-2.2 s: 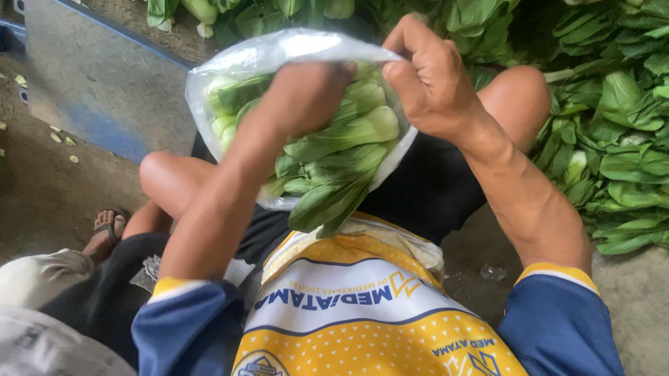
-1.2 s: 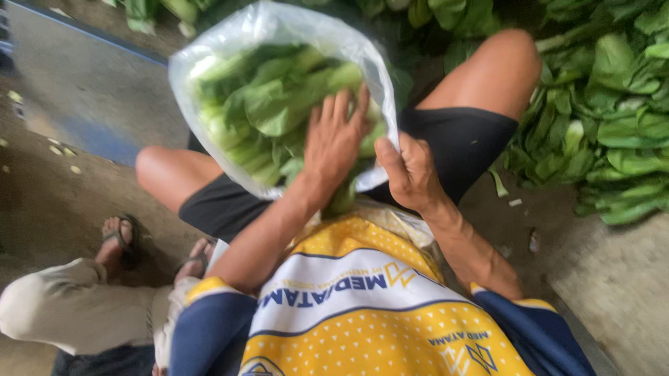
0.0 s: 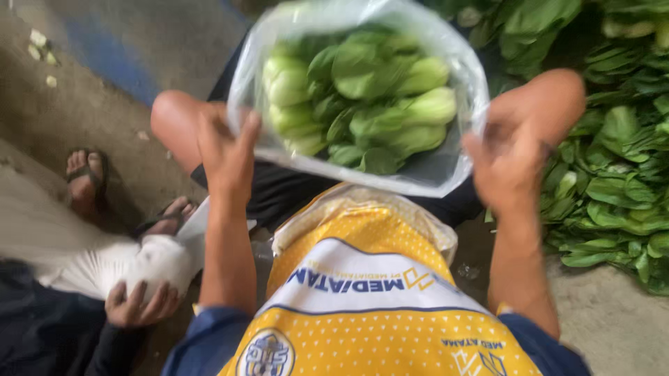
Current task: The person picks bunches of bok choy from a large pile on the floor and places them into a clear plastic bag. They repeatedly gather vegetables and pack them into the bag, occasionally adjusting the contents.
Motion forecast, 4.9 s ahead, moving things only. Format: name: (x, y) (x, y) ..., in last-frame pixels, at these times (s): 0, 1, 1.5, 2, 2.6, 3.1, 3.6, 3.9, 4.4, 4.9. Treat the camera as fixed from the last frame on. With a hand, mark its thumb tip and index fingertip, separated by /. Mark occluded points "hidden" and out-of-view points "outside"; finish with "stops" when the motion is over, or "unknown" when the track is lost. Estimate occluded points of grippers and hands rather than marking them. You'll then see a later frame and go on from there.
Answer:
clear plastic bag of bok choy: (358, 96) (492, 167) stops
bok choy head: hidden hidden hidden (500, 136) (426, 160) (372, 158) (422, 163) (562, 207) (439, 149) (475, 151)
bok choy head: hidden hidden hidden hidden (560, 162) (608, 148) (608, 148) (608, 148) (608, 148) hidden
bok choy head: hidden hidden hidden hidden hidden hidden outside (644, 240) (478, 164) (524, 169)
left hand: (255, 113)/(235, 104) (221, 82)/(190, 46) (475, 159)/(519, 121) (532, 146)/(516, 125) (443, 188)/(459, 142) (400, 186)/(402, 147) (460, 185)/(467, 126) (575, 259)/(625, 175) (467, 207)/(475, 125) (503, 211)/(515, 145)
right hand: (464, 131)/(491, 112) outside unknown

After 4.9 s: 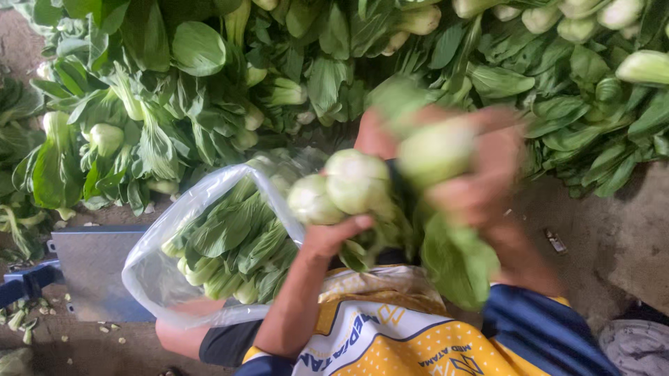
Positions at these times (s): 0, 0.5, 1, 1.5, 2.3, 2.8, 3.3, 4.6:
clear plastic bag of bok choy: (217, 242) (217, 242) (217, 242) (217, 242) (217, 242) (188, 236) (186, 229) (178, 234)
bok choy head: (317, 203) (267, 243) (244, 270) (266, 256) hidden hidden hidden hidden
bok choy head: (359, 186) (290, 232) (269, 255) (297, 232) hidden hidden hidden hidden
bok choy head: (439, 162) (336, 226) (319, 260) (344, 207) (158, 257) (185, 255) (155, 263) (142, 278)
bok choy head: hidden (524, 162) (500, 156) (480, 157) (143, 335) (165, 304) (123, 323) (120, 341)
left hand: (361, 222)/(349, 175) (319, 253)/(312, 214) (297, 293)/(290, 253) (322, 253)/(311, 212) (231, 314)/(138, 283) (147, 276)/(150, 267) (106, 226)/(105, 221) (191, 304)/(179, 292)
right hand: (440, 181)/(461, 120) (378, 218)/(355, 188) (487, 165)/(527, 137) (483, 166)/(520, 123) (234, 287)/(218, 216) (244, 255)/(179, 210) (160, 233)/(123, 227) (190, 289)/(161, 287)

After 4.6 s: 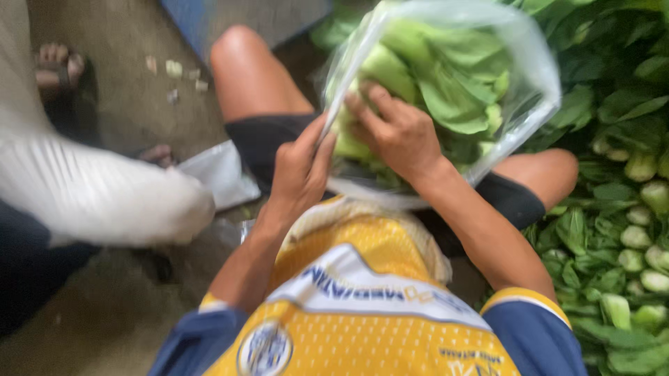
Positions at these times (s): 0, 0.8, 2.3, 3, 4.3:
clear plastic bag of bok choy: (439, 102) (436, 120) (493, 182) stops
bok choy head: (361, 136) (378, 140) hidden hidden hidden
bok choy head: hidden hidden hidden (526, 263) (524, 296)
left hand: (333, 140)/(333, 115) (376, 31)/(372, 8) (286, 99)/(275, 61) (511, 263)/(542, 260) (499, 311)/(561, 285)
right hand: (352, 132)/(348, 100) (391, 74)/(404, 36) (553, 216)/(562, 205) (529, 262)/(545, 284) (519, 306)/(548, 326)

